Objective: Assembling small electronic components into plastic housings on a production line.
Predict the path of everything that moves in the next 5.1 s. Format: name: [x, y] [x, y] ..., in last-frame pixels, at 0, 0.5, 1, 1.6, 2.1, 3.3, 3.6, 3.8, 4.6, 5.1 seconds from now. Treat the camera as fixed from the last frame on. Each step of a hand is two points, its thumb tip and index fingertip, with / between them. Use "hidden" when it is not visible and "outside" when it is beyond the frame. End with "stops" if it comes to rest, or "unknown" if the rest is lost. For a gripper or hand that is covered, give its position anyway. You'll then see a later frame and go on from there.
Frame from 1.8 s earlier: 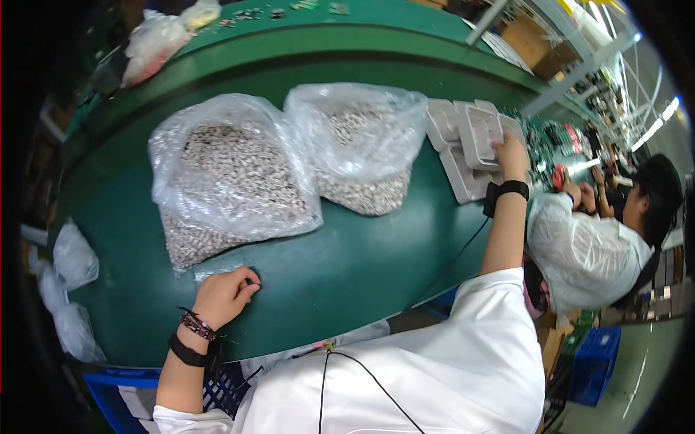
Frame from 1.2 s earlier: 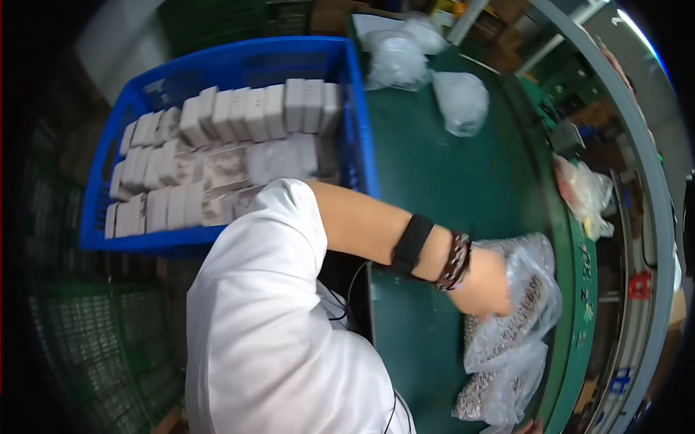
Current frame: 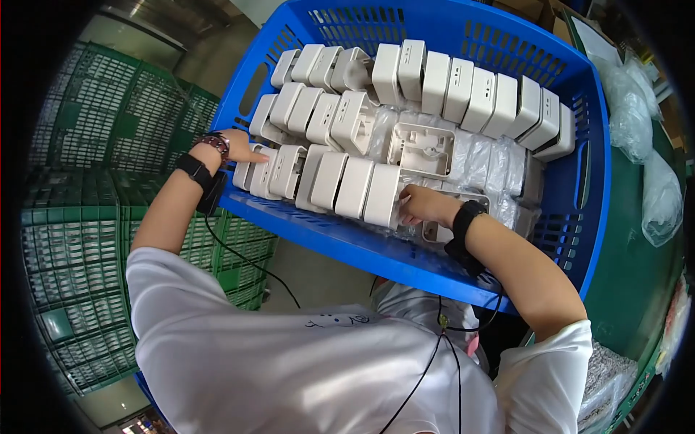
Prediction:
white plastic housing: [245, 168] [255, 168] [259, 166] [263, 154] [256, 132] [585, 408] [594, 393] [596, 386] [592, 373] [592, 373]
white plastic housing: [263, 173] [267, 173] [272, 172] [274, 160] [285, 134] [570, 419] [578, 406] [580, 401] [573, 399] [573, 399]
white plastic housing: [286, 171] [290, 173] [294, 173] [297, 161] [348, 82] [554, 429] [561, 419] [563, 417] [557, 417] [557, 417]
white plastic housing: [311, 178] [312, 178] [317, 178] [325, 156] [339, 139] [534, 418] [537, 412] [537, 414] [543, 403] [543, 403]
white plastic housing: [329, 180] [327, 181] [334, 185] [335, 173] [359, 144] [510, 432] [514, 430] [515, 432] [514, 427] outside
white plastic housing: [354, 187] [349, 189] [359, 191] [361, 181] [389, 143] [480, 431] [480, 428] [478, 433] [477, 421] [477, 433]
white plastic housing: [383, 195] [379, 197] [393, 195] [407, 182] [456, 173] outside outside outside outside outside
left hand: [264, 161]/[241, 141] [271, 154]/[262, 169] [275, 140]/[278, 163] [268, 132]/[279, 146] [237, 91]/[264, 86] [604, 372]/[589, 344] [608, 366]/[590, 343] [606, 369]/[594, 341] [600, 379]/[617, 370] [496, 433]/outside
right hand: [399, 211]/[398, 206] [397, 199]/[400, 195] [399, 170]/[380, 180] [425, 149]/[402, 156] [498, 144]/[477, 123] outside outside outside outside outside

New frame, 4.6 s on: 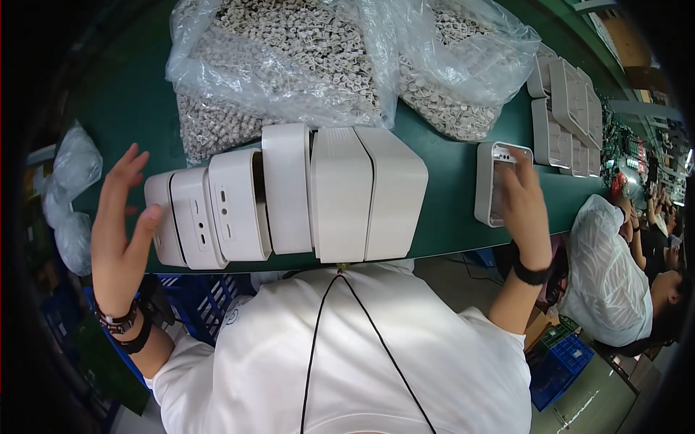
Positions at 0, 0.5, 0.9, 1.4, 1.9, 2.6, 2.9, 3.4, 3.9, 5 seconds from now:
white plastic housing: [163, 218] [163, 218] [163, 218] [163, 218] [163, 218] [163, 218] [163, 218] [173, 227] [160, 246] [161, 247]
white plastic housing: [197, 218] [197, 218] [197, 218] [197, 218] [197, 218] [197, 218] [197, 218] [206, 224] [189, 248] [218, 228]
white plastic housing: [239, 205] [239, 205] [239, 205] [239, 205] [239, 205] [239, 205] [239, 205] [238, 228] [237, 243] [270, 218]
white plastic housing: [287, 189] [287, 189] [287, 189] [287, 189] [287, 189] [287, 189] [298, 168] [336, 179] [337, 202] [337, 202]
white plastic housing: [341, 195] [363, 198] [391, 191] [382, 188] [384, 189] [416, 196] stops
white plastic housing: [394, 194] [411, 191] [439, 164] [468, 156] [461, 173] [477, 195] [474, 203] stops
white plastic housing: [502, 184] [505, 197] [505, 197] [505, 197] [505, 197] [518, 197] stops
left hand: [155, 206]/[138, 157] [342, 254]/[380, 185] [379, 242]/[430, 219] [384, 239]/[383, 221] [366, 235]/[359, 217] [405, 251]/[412, 225] [291, 271]/[262, 253] [236, 243]/[155, 234] [209, 264]/[145, 242] [230, 247]/[214, 225]
right hand: [511, 189]/[504, 166] [385, 246]/[426, 173] [423, 238]/[425, 242] [448, 222]/[432, 215] [470, 227]/[487, 224] [484, 219]/[503, 197] [309, 240]/[280, 221] [380, 223]/[374, 195] [247, 278]/[240, 214] [258, 213]/[280, 167]

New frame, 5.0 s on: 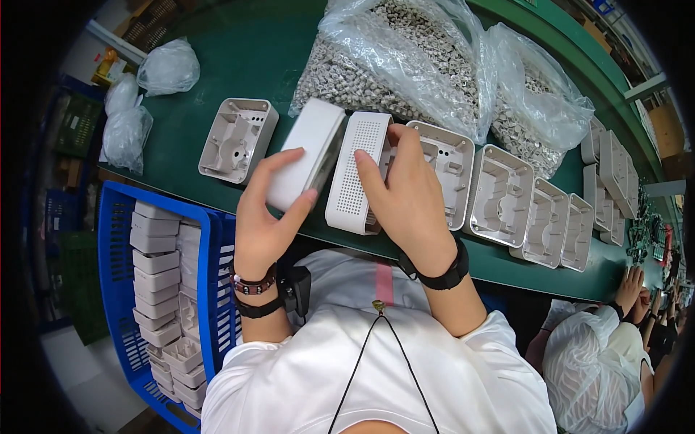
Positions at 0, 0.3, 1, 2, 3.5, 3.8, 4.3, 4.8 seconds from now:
white plastic housing: [237, 140] [237, 140] [211, 137] [220, 130] [219, 138] stops
white plastic housing: [306, 154] [280, 139] [258, 141] [273, 121] [273, 133] stops
white plastic housing: [359, 173] [345, 170] [338, 151] stops
white plastic housing: [578, 232] [578, 232] [578, 232] [570, 218] stops
left hand: [305, 182]/[302, 153] [302, 161]/[307, 155] [240, 149]/[224, 126] [288, 124]/[270, 118] outside outside outside outside
right hand: [358, 154]/[388, 133] [334, 170]/[368, 132] [567, 220]/[583, 202] [550, 219]/[558, 208] [535, 244]/[529, 233] [533, 243]/[527, 233] [533, 237]/[528, 227] [537, 235]/[534, 226]

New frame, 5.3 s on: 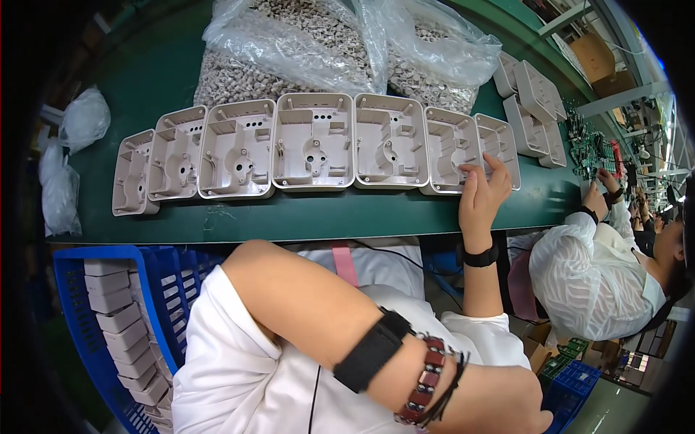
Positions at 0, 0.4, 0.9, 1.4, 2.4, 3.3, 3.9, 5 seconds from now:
white plastic housing: [497, 151] [497, 151] [497, 151] [497, 151] [497, 151] [494, 158] [465, 161] [458, 125]
handful of small white button strips: hidden hidden hidden [293, 17] hidden [323, 166] [321, 166] hidden
left hand: outside outside/[417, 420] [266, 263]/[292, 256] [124, 158]/[130, 155] [319, 85]/[363, 61] [343, 167]/[359, 186] [362, 174]/[364, 171] [448, 186]/[436, 158]
right hand: [472, 173]/[465, 168] [486, 184]/[490, 160] [295, 50]/[283, 35] [291, 20]/[292, 14] [311, 137]/[321, 120] [538, 170]/[523, 170] [503, 175]/[491, 174] [453, 184]/[456, 165]

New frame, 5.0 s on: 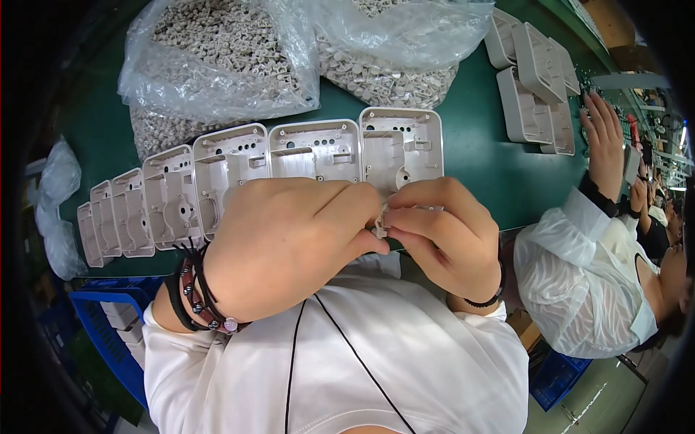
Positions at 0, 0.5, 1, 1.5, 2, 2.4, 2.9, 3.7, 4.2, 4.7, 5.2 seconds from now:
white plastic housing: [315, 154] [315, 154] [315, 154] [315, 154] [315, 154] [315, 154] [315, 154] [325, 187] [305, 180] stops
white plastic housing: [402, 150] [402, 150] [407, 172] [341, 159] stops
handful of small white button strips: hidden [249, 193] [116, 185] [240, 182] [260, 202] [233, 199] [230, 216] [132, 215] [150, 213] [155, 223] hidden
small white button strip: [379, 225] [464, 168] hidden hidden hidden hidden hidden hidden hidden hidden hidden
small white button strip: hidden hidden hidden hidden [274, 191] [277, 193] [269, 210] hidden hidden hidden hidden
left hand: [375, 246]/[357, 217] [302, 201]/[277, 167] [92, 162]/[118, 145] [256, 185]/[268, 153] [276, 206]/[270, 160] [269, 218]/[266, 186] [266, 227]/[251, 216] [107, 181]/[125, 198] [163, 175]/[176, 179] [170, 160]/[180, 153] [118, 145]/[192, 100]
right hand: [392, 232]/[390, 217] [447, 182]/[466, 172] [422, 141]/[414, 132] [357, 164]/[334, 131] [285, 205]/[257, 181] [297, 192]/[266, 184] [291, 218]/[270, 201] [341, 151]/[337, 144] [235, 184]/[201, 165] [217, 154]/[191, 148] [278, 113]/[285, 86]

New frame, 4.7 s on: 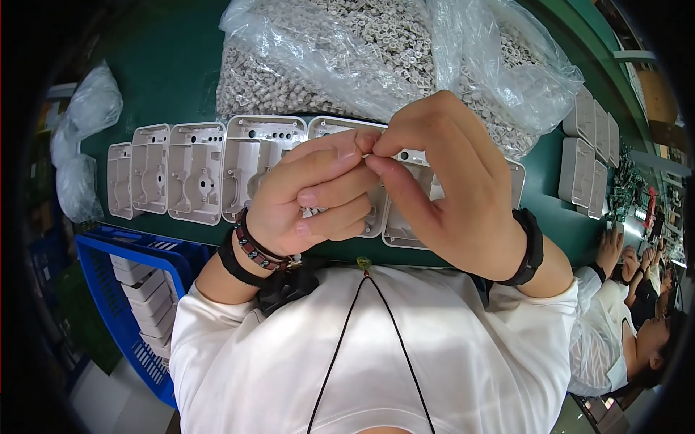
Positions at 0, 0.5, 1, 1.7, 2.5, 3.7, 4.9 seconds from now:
white plastic housing: [122, 180] [122, 180] [122, 180] [135, 184] [151, 181] stops
white plastic housing: [515, 182] [515, 182] [515, 182] [496, 197] [534, 217] stops
handful of small white button strips: [311, 210] hidden hidden hidden hidden hidden [287, 249]
small white button strip: hidden hidden hidden hidden hidden [345, 197] [327, 223]
left hand: [345, 145]/[383, 150] [368, 122]/[416, 105] [63, 108]/[65, 112] [115, 188]/[116, 188] [107, 154]/[109, 152] [316, 189]/[336, 193] [335, 205]/[338, 233]
right hand: [393, 158]/[390, 148] [529, 190]/[536, 173] [545, 213]/[546, 204] [544, 211]/[531, 188] [552, 224]/[570, 208] [361, 203]/[364, 198] [344, 248]/[334, 226]

